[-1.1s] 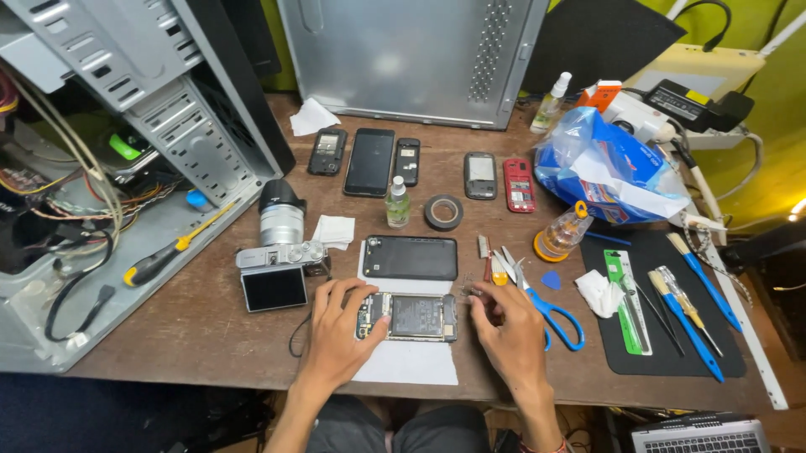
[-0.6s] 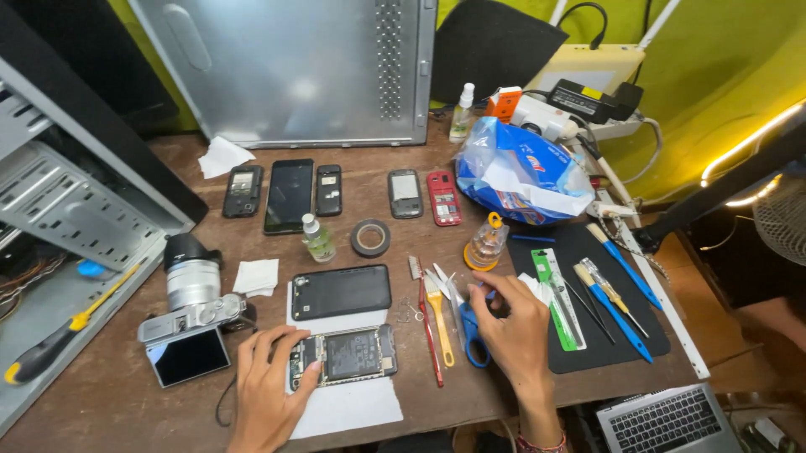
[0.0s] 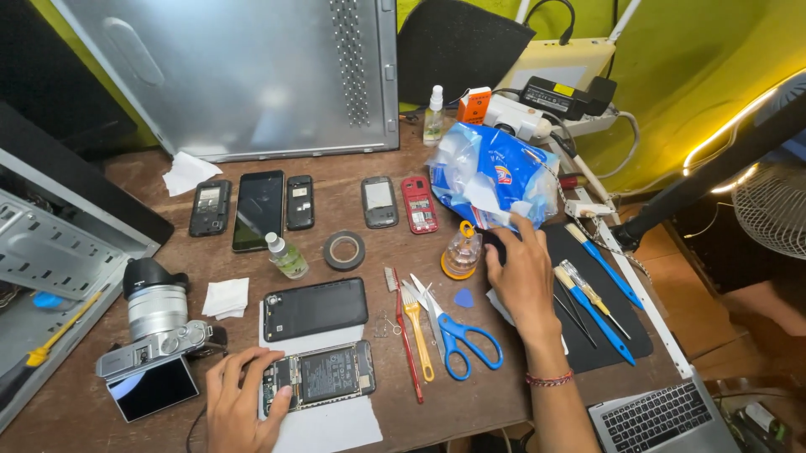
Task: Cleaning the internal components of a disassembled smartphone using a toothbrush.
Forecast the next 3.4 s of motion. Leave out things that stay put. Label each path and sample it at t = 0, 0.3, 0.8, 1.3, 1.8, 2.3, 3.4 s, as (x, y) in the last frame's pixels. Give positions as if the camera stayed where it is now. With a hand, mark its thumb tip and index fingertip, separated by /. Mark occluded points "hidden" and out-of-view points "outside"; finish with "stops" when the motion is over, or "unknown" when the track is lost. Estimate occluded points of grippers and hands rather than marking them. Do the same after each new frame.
blue plastic tissue pack: (495, 175) (500, 161) (522, 147) (535, 141) (501, 177) stops
right hand: (492, 247)/(494, 228) (529, 199)/(518, 183) (551, 156)/(547, 147) (549, 148)/(544, 135) (513, 217)/(493, 206) (423, 284)/(398, 267) (390, 359)/(382, 348)

